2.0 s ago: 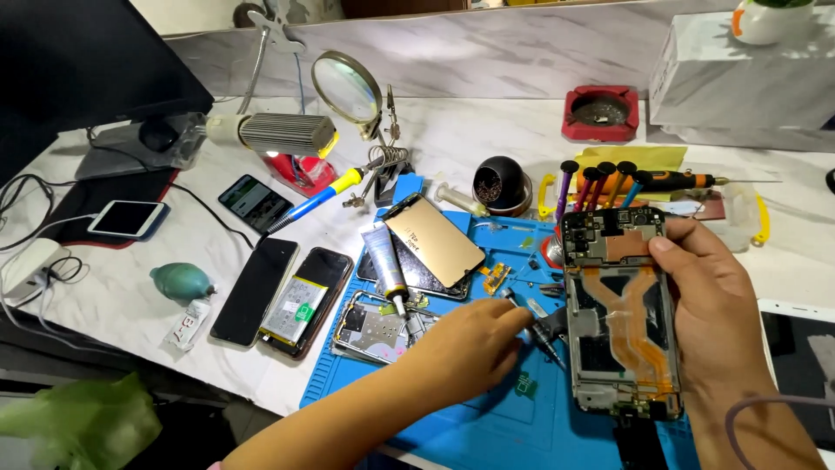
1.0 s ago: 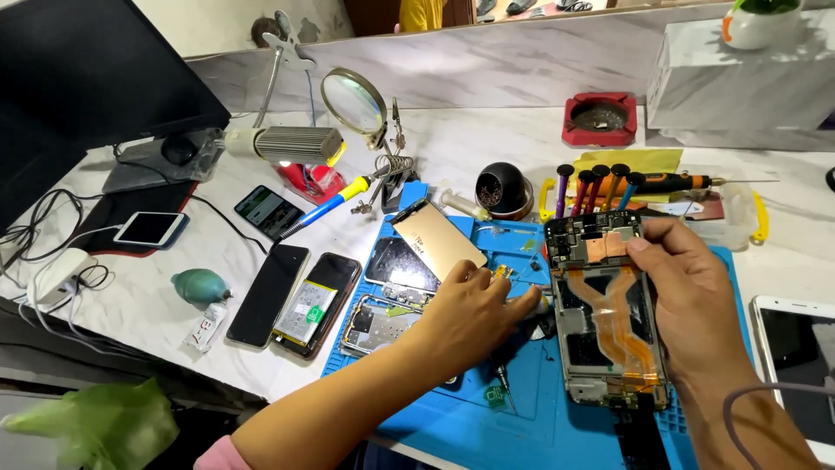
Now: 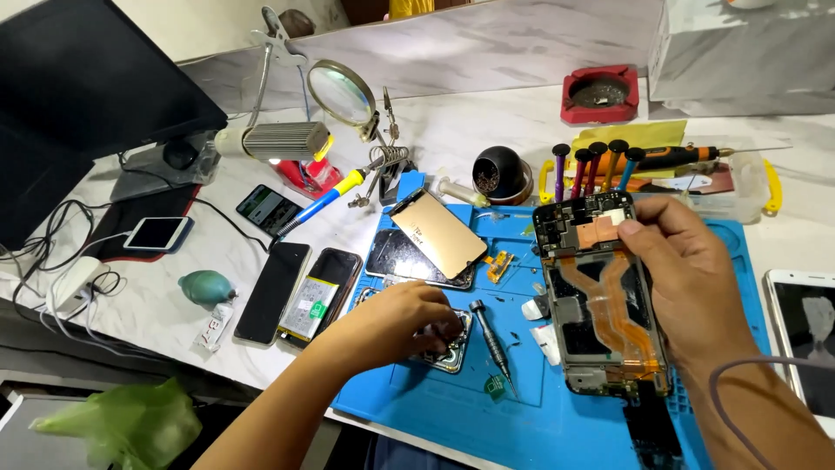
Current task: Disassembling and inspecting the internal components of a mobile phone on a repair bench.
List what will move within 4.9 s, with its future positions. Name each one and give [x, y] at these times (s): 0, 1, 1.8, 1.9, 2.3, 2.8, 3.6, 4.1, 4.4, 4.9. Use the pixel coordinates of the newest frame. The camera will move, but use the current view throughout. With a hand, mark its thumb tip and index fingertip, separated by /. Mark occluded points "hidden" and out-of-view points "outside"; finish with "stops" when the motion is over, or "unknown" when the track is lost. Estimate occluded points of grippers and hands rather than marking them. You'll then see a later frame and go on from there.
black phone chassis with orange flex cables: [600, 295] [602, 293] [603, 293] [602, 293] [601, 295] [599, 294] [727, 303] [732, 306] [725, 302] [713, 309]
small circuit board: [407, 289] [407, 289] [407, 289] [407, 289] [411, 294] [422, 290] [429, 278] [413, 245] [406, 244] [407, 249]
left hand: [442, 346]/[460, 327] [420, 356]/[426, 329] [359, 294]/[375, 294] [372, 299]/[381, 296] [378, 293]/[388, 297] [409, 298]/[406, 285] [405, 286]/[403, 286] [391, 238]/[396, 247] [367, 255]/[386, 246] [387, 383]/[410, 297]
right hand: [629, 224]/[627, 218] [628, 221]/[623, 219] [629, 222]/[623, 221] [628, 223]/[623, 220] [625, 223]/[621, 221] [624, 224]/[620, 221] [712, 192]/[651, 208] [697, 201]/[660, 209] [716, 169]/[643, 226] [706, 181]/[636, 226]

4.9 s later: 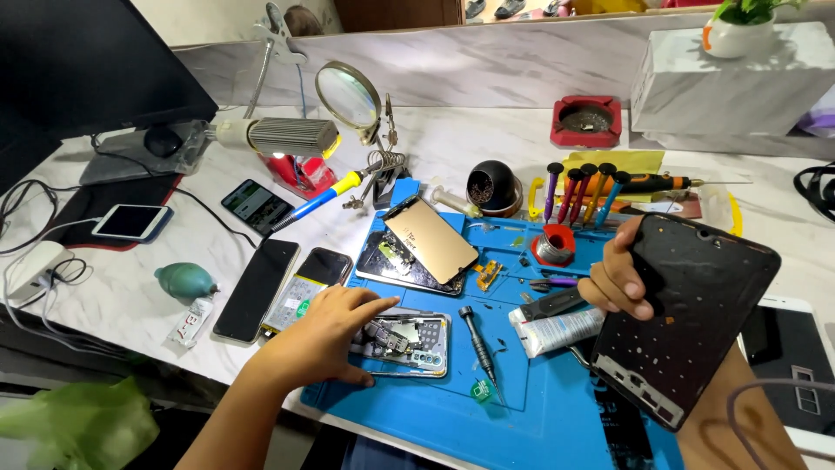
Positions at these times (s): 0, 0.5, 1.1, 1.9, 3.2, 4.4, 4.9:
black phone chassis with orange flex cables: [684, 320] [680, 321] [676, 324] [619, 315] [501, 295] [470, 300] [435, 278]
gold-backed display panel: [431, 239] [431, 239] [448, 255] [433, 274] [341, 252] stops
left hand: [369, 385]/[397, 300] [388, 312]/[405, 265] [429, 269]/[472, 236] [458, 279]/[468, 230] [463, 317]/[532, 263] [413, 237]/[507, 227] [391, 246]/[476, 207]
right hand: [681, 206]/[621, 241] [689, 226]/[640, 250] [675, 214]/[616, 251] [628, 251]/[592, 233] [566, 255]/[557, 239] [512, 291]/[513, 263] [551, 349]/[574, 347]

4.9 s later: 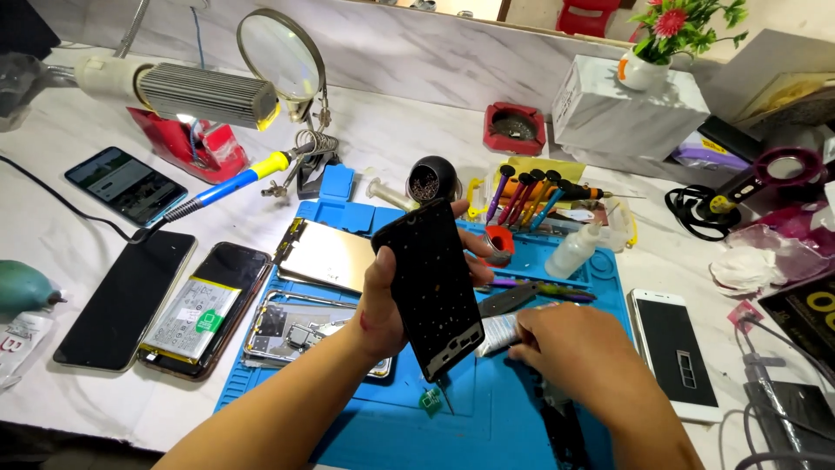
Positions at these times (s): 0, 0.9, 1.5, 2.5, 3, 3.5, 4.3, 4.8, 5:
black phone chassis with orange flex cables: [429, 287] [428, 297] [405, 275] [472, 311] [469, 315] [467, 320] [470, 324] [474, 332] [472, 333]
curved metal tweezers: hidden [507, 310] [479, 300] [481, 339] stops
left hand: [385, 251]/[468, 207] [360, 224]/[478, 213] [323, 213]/[439, 191] [432, 292]/[515, 270] [431, 297]/[514, 276] [431, 297]/[516, 277] [440, 299]/[521, 282] [446, 297]/[524, 285] [447, 297]/[524, 293]
right hand: [512, 353]/[535, 350] [486, 306]/[486, 299] [466, 324]/[468, 319] [484, 331]/[476, 296] [490, 328]/[481, 293] [489, 327]/[478, 296] [491, 329]/[474, 299] [492, 326]/[472, 299] [490, 327]/[467, 304]

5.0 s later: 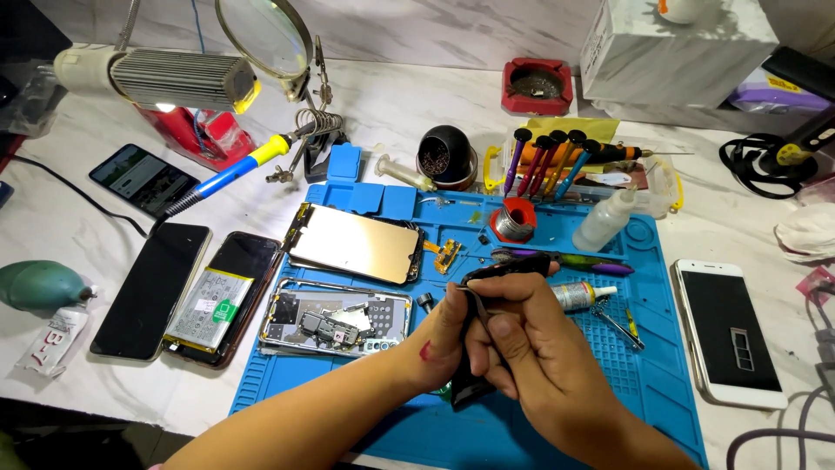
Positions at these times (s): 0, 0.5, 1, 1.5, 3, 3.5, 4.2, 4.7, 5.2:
black phone chassis with orange flex cables: [480, 320] [488, 334] [488, 333] [486, 334] [487, 339] [488, 340] [488, 338] [481, 335] [480, 335]
curved metal tweezers: [487, 324] [501, 311] [502, 312] [504, 316] [499, 316] [497, 322] [487, 320] [483, 316] [491, 316]
left hand: [445, 283]/[542, 273] [432, 262]/[460, 356] [438, 262]/[526, 329] [443, 272]/[542, 315] [440, 273]/[558, 277] [446, 273]/[516, 331] [446, 262]/[551, 276] [442, 249]/[549, 271] [450, 247]/[554, 276]
right hand: [497, 315]/[471, 289] [505, 297]/[493, 266] [502, 295]/[494, 267] [505, 297]/[493, 271] [506, 316]/[477, 288] [507, 330]/[475, 300] [501, 354]/[471, 303] [499, 345]/[468, 298] [503, 318]/[477, 295]

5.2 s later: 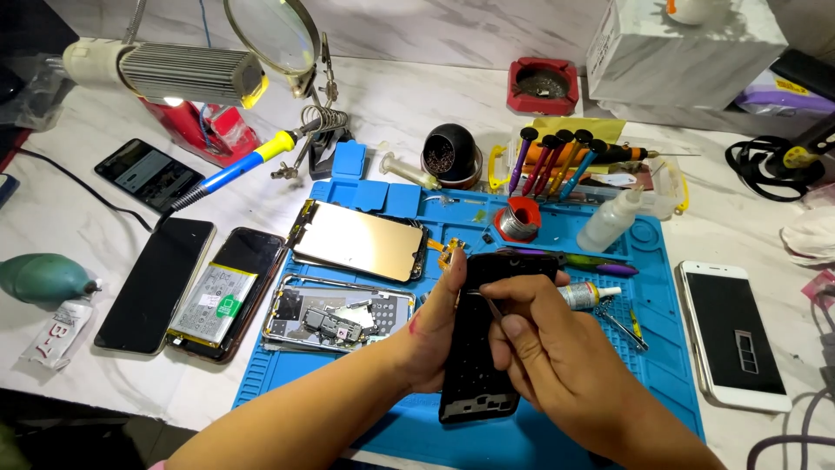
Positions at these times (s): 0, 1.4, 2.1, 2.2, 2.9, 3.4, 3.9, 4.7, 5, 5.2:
curved metal tweezers: [497, 317] [499, 321] [476, 335] [486, 329] stops
left hand: [457, 248]/[560, 278] [453, 268]/[496, 362] [454, 250]/[566, 284] [454, 246]/[563, 280] [451, 240]/[559, 281] [447, 246]/[547, 283] stops
right hand: [509, 319]/[482, 296] [505, 328]/[485, 312] [499, 357]/[469, 336] [503, 339]/[478, 322] [497, 325]/[474, 311] [497, 320]/[474, 307] [493, 323]/[472, 310] [493, 319]/[471, 309] [492, 321]/[471, 311] [493, 330]/[472, 315]

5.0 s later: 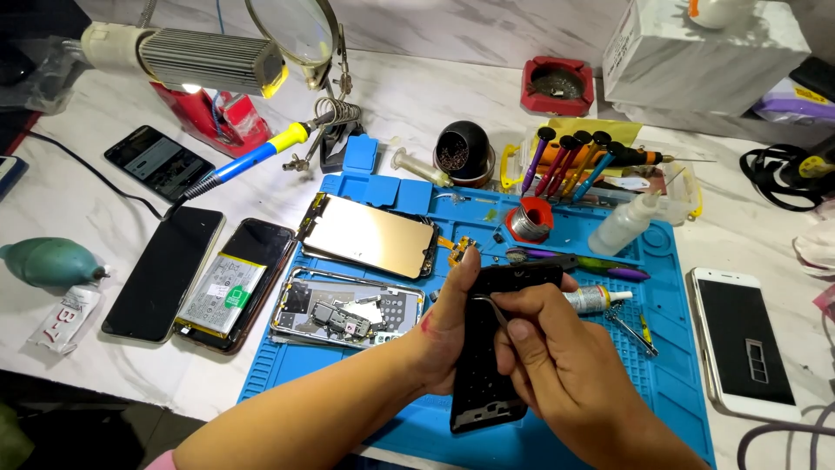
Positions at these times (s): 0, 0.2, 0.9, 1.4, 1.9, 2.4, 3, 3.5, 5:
curved metal tweezers: [504, 322] [502, 326] [502, 331] [500, 330] [494, 340] [499, 329] [498, 333] [486, 344] [498, 322]
left hand: [470, 248]/[569, 287] [467, 248]/[567, 288] [468, 244]/[567, 288] [470, 244]/[566, 289] [473, 245]/[569, 291] [468, 242]/[564, 286] [469, 241]/[565, 287] [469, 239]/[570, 288] [466, 239]/[547, 286]
right hand: [511, 323]/[488, 312] [511, 332]/[489, 316] [514, 337]/[492, 323] [513, 336]/[488, 323] [512, 345]/[486, 333] [511, 339]/[486, 321] [512, 341]/[488, 322] [511, 367]/[482, 346] [509, 324]/[502, 309]

